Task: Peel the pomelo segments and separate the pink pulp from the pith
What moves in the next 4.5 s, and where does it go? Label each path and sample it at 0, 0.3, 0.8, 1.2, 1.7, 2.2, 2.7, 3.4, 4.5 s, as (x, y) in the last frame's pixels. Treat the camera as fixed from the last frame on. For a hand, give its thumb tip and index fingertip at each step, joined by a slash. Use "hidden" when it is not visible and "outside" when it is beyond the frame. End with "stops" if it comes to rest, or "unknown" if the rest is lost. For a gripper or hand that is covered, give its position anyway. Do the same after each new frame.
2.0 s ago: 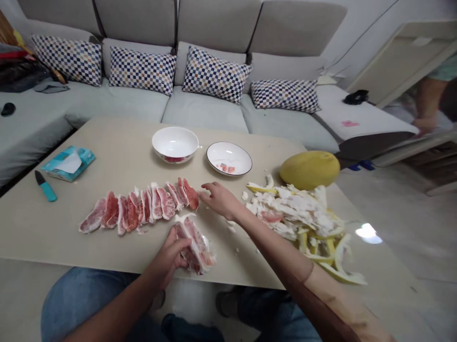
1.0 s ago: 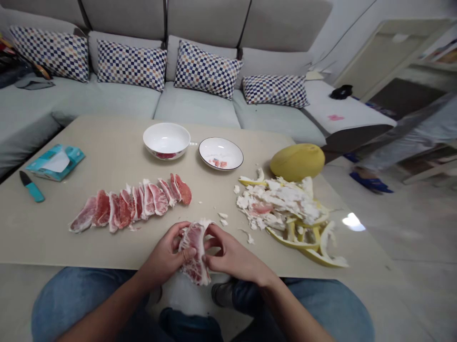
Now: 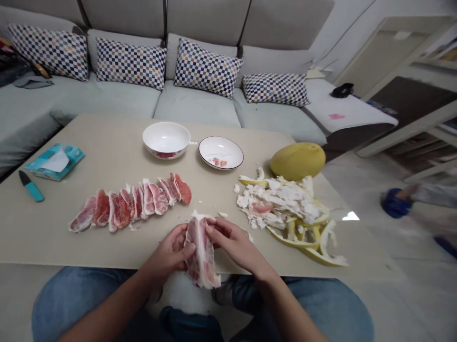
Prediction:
pink pomelo segment: (202, 252) (198, 250) (211, 233) (196, 235) (199, 239) (201, 251) (196, 238) (196, 228) (192, 233)
left hand: (197, 245)/(198, 229) (193, 238)/(197, 231) (197, 250)/(197, 239) (200, 256)/(200, 233) (198, 258)/(201, 236) (199, 264)/(201, 242) (197, 252)/(196, 231) (189, 242)/(187, 219) (194, 246)/(193, 236)
right hand: (207, 229)/(200, 226) (207, 281)/(202, 222) (209, 232)/(206, 238) (197, 242)/(195, 224) (203, 252)/(198, 222) (209, 228)/(204, 230) (202, 245)/(198, 217) (193, 242)/(199, 211) (192, 240)/(191, 226)

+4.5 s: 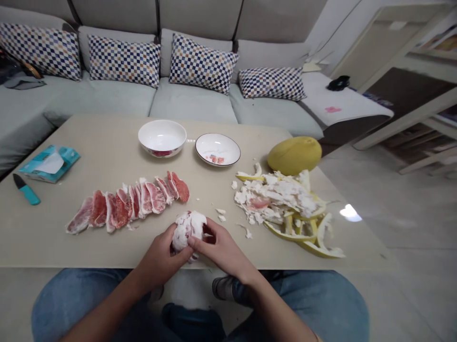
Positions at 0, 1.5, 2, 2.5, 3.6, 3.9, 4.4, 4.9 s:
pink pomelo segment: (190, 231) (192, 237) (195, 241) (195, 233) (212, 262) (214, 267) (214, 276) (233, 241)
pink pomelo segment: hidden hidden hidden hidden (186, 261) (187, 266) (184, 275) (184, 244)
left hand: (193, 244)/(191, 234) (186, 246)/(186, 244) (188, 236)/(192, 226) (186, 241)/(187, 225) (185, 244)/(195, 237) (187, 248)/(199, 243) (184, 256)/(197, 255) (180, 231)/(184, 224)
right hand: (190, 238)/(189, 224) (197, 240)/(195, 237) (199, 234)/(196, 233) (194, 238)/(191, 229) (215, 243)/(200, 235) (209, 235)/(203, 246) (211, 242)/(202, 256) (236, 220)/(231, 224)

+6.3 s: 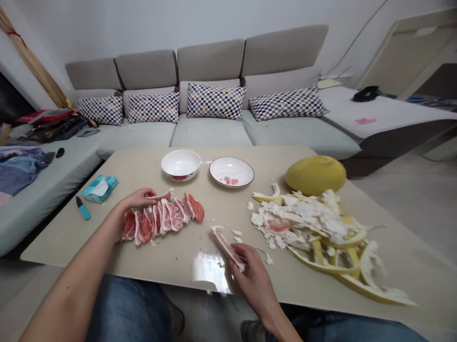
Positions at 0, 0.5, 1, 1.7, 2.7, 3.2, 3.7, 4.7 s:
pink pomelo segment: (228, 249) (224, 251) (222, 213) (223, 273) (221, 270) (215, 276) (208, 264) (220, 263)
left hand: (158, 203)/(157, 199) (177, 212)/(180, 202) (215, 260)/(210, 269) (233, 267)/(229, 248) (232, 264)/(227, 257) (229, 263)/(242, 282) (212, 254)/(229, 252) (225, 253)/(226, 247)
right hand: (235, 260)/(231, 249) (233, 257)/(229, 252) (227, 217)/(227, 213) (239, 262)/(234, 237) (237, 254)/(228, 247) (241, 256)/(239, 270) (249, 224)/(241, 226) (237, 246)/(240, 254)

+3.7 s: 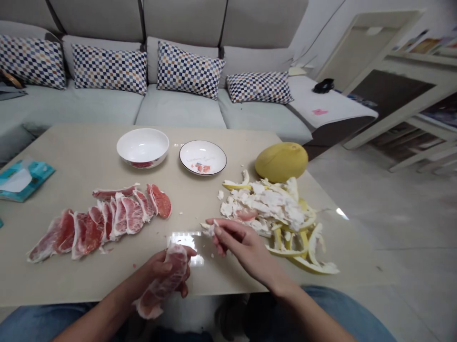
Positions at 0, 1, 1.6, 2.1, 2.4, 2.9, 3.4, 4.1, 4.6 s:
pink pomelo segment: (164, 281) (180, 277) (168, 253) (181, 266) (183, 267) (180, 259) (170, 242) (175, 247) (174, 250)
left hand: (170, 269)/(193, 257) (187, 263)/(190, 250) (164, 232)/(169, 229) (182, 258)/(184, 240) (182, 258)/(183, 240) (170, 250)/(172, 244) (159, 235)/(157, 229) (174, 244)/(168, 224) (178, 257)/(162, 235)
right hand: (216, 225)/(207, 225) (201, 254)/(203, 264) (238, 216)/(231, 213) (189, 265)/(185, 270) (197, 269)/(194, 275) (205, 257)/(205, 263) (246, 216)/(245, 219) (200, 252)/(191, 249) (198, 255)/(195, 252)

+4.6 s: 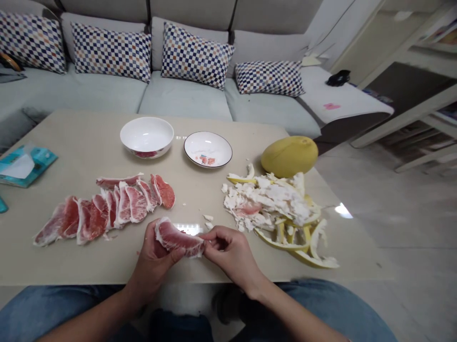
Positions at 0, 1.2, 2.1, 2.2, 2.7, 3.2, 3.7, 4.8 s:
pink pomelo segment: (179, 239) (172, 236) (176, 244) (176, 244) (179, 246) (184, 259) (180, 246) (170, 242)
white strip of pomelo pith: hidden hidden (199, 254) (201, 257) (206, 261) (214, 246) (275, 189) hidden
left hand: (183, 246)/(167, 225) (180, 242)/(168, 233) (178, 235)/(183, 231) (179, 236)/(184, 232) (179, 239)/(184, 234) (178, 254)/(186, 242) (180, 246)/(185, 229) (182, 245)/(172, 222)
right hand: (203, 245)/(199, 242) (202, 236)/(198, 234) (203, 261)/(193, 242) (203, 261)/(193, 246) (205, 262)/(196, 250) (217, 241)/(212, 246) (285, 198)/(277, 183) (200, 243)/(198, 241)

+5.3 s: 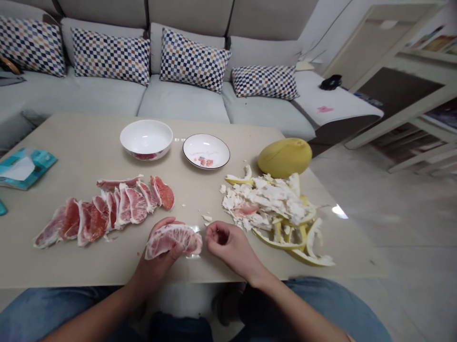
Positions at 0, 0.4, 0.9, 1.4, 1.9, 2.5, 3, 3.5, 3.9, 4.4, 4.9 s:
pink pomelo segment: (173, 240) (169, 232) (163, 233) (172, 243) (180, 245) (173, 248) (170, 236) (171, 232) (172, 233) (171, 235) (168, 232)
thin pinkish piece of pomelo membrane: hidden hidden hidden hidden hidden hidden (231, 206) (275, 200) (280, 239) stops
left hand: (182, 243)/(174, 220) (171, 240)/(172, 219) (163, 236)/(166, 210) (181, 253)/(178, 224) (179, 244)/(187, 241) (178, 239)/(176, 231) (171, 225)/(173, 223) (174, 235)/(166, 209) (177, 237)/(167, 211) (177, 235)/(168, 214) (176, 237)/(166, 215)
right hand: (209, 240)/(207, 242) (214, 157)/(209, 154) (195, 209)/(198, 220) (200, 246)/(206, 259) (196, 285)/(196, 285) (192, 278)/(199, 297) (243, 213)/(230, 206) (280, 187)/(279, 186) (202, 243)/(195, 245) (190, 256)/(184, 247) (212, 244)/(199, 241)

